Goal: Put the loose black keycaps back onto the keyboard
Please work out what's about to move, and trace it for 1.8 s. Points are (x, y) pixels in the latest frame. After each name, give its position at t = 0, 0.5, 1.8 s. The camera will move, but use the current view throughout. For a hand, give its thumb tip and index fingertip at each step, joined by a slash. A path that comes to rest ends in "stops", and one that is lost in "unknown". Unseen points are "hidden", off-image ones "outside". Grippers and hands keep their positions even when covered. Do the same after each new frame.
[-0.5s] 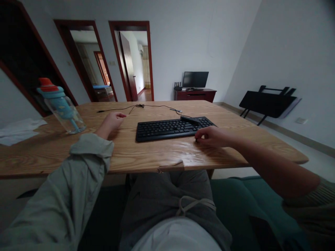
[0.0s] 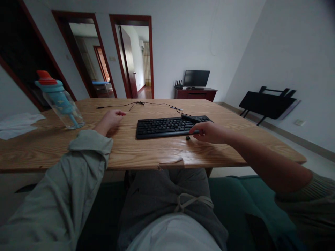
black keycap: (196, 132) (184, 125) hidden
right hand: (195, 137)/(190, 135) (182, 129)/(179, 128) (178, 131)/(174, 128)

